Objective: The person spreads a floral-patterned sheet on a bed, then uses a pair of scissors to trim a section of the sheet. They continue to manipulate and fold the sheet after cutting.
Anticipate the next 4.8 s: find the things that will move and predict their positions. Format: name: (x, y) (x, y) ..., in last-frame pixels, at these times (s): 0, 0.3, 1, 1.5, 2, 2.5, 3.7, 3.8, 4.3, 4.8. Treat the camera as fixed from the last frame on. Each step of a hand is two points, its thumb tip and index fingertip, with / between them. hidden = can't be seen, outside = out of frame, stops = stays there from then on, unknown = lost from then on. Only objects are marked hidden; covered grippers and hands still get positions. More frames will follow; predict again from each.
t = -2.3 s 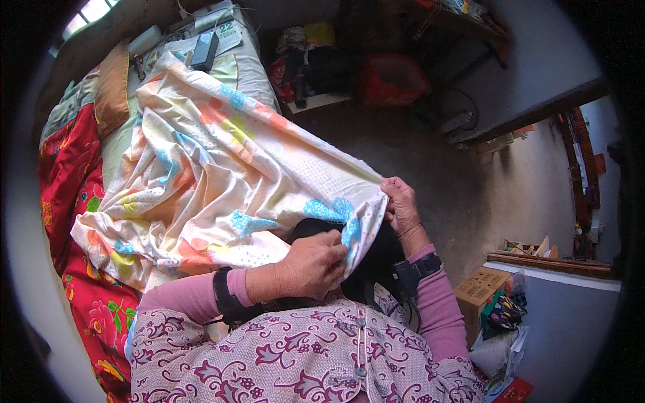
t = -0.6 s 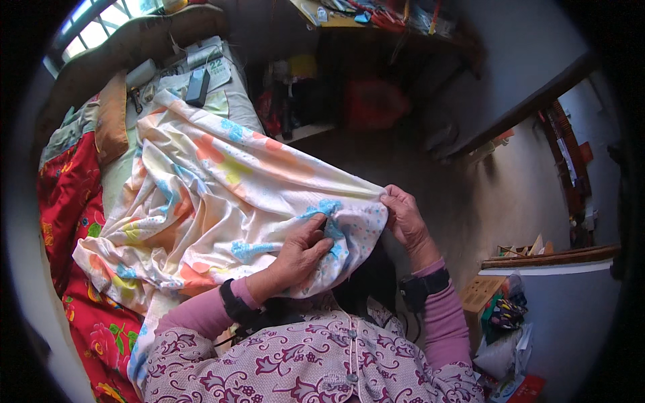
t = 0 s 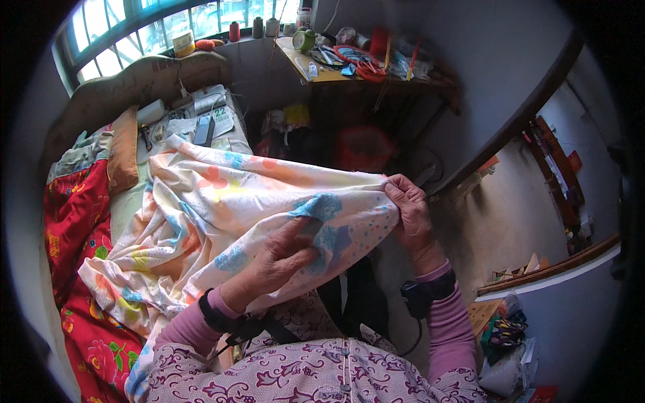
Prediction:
white floral sheet: (227, 222) (226, 224) (227, 249) (223, 247) (220, 242) (219, 239) (211, 230) stops
left hand: (312, 254)/(314, 209) (319, 279)/(317, 234) (318, 304)/(313, 284) (317, 300)/(319, 280) (325, 287)/(326, 271) (303, 260)/(304, 250) (309, 251)/(313, 239) (313, 253)/(317, 241) (318, 261)/(322, 250) (314, 252)/(318, 241)
right hand: (389, 181)/(379, 186) (383, 176)/(372, 180) (354, 237)/(354, 236) (324, 292)/(334, 290) (335, 284)/(337, 279) (352, 277)/(354, 275) (343, 266)/(344, 262) (344, 264)/(345, 260) (344, 269)/(345, 261) (347, 264)/(350, 259)

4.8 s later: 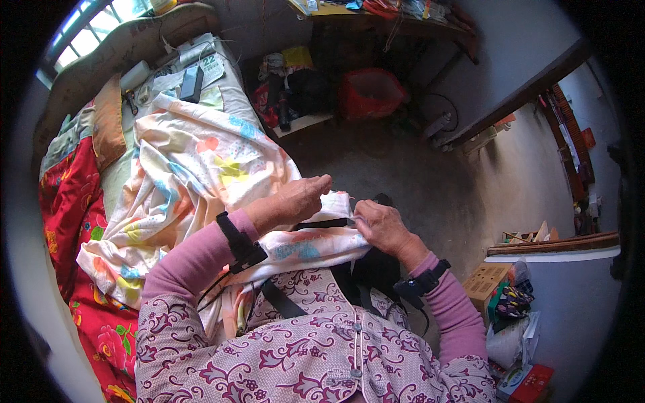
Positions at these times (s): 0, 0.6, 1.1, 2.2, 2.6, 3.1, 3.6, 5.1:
white floral sheet: (202, 186) (201, 186) (199, 186) (197, 186) (219, 201) (176, 198) (180, 223) (211, 221)
left hand: (320, 206)/(324, 194) (315, 198)/(319, 186) (314, 194)/(317, 183) (308, 191)/(304, 185) (241, 137)/(236, 139) (244, 193)/(217, 162) (132, 123)/(131, 121) (239, 189)/(247, 183)
right hand: (357, 221)/(360, 214) (359, 225)/(364, 221) (354, 224)/(356, 221) (368, 212)/(365, 215) (383, 214)/(380, 215) (343, 242)/(342, 220) (333, 262)/(326, 258) (268, 213)/(263, 186)

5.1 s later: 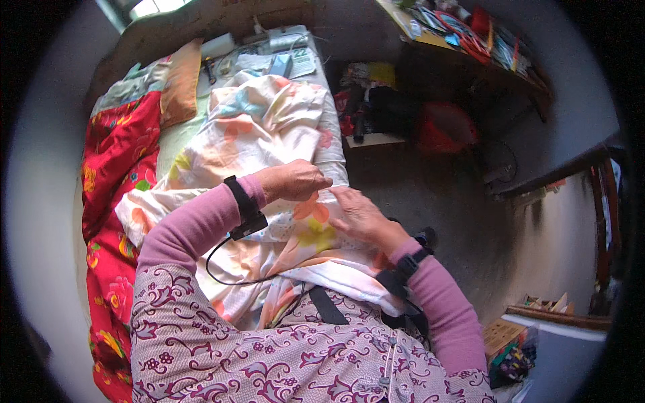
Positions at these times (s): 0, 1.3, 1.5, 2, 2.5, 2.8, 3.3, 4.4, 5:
white floral sheet: (272, 212) (257, 164) (255, 164) (247, 223) (234, 241) (253, 249) (244, 239) (297, 256) (302, 269)
left hand: (310, 189)/(319, 185) (375, 163)/(366, 158) (355, 133)/(352, 132) (182, 82)/(174, 83) (179, 95)/(166, 90) (249, 193)/(249, 175) (240, 200)/(239, 199) (133, 119)/(134, 118) (254, 209)/(254, 191)
right hand: (332, 221)/(333, 193) (363, 209)/(358, 212) (363, 221)/(360, 222) (401, 294)/(390, 286) (423, 284)/(418, 288) (411, 226)/(405, 221) (307, 239)/(308, 229) (450, 310)/(449, 311) (395, 249)/(394, 224)

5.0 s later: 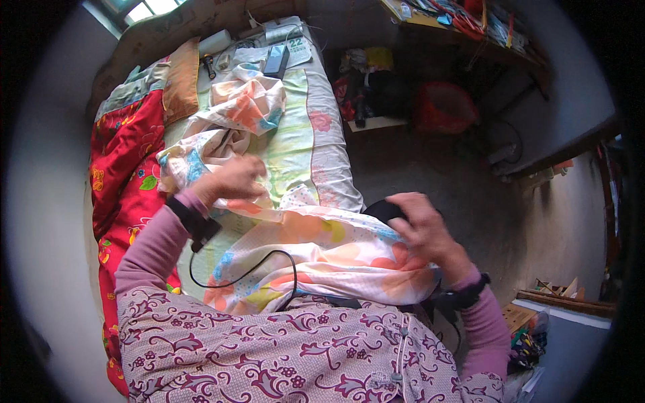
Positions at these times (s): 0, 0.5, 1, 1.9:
white floral sheet: (307, 252) (320, 260) (346, 265) (282, 268)
white floral fabric piece: (227, 131) (229, 131) (231, 126) (229, 110)
left hand: (258, 194)/(258, 177) (210, 152)/(208, 149) (220, 154)/(225, 140) (204, 91)/(206, 89)
right hand: (397, 227)/(395, 202) (391, 249)/(393, 247) (416, 249)/(421, 244) (301, 271)/(285, 252)

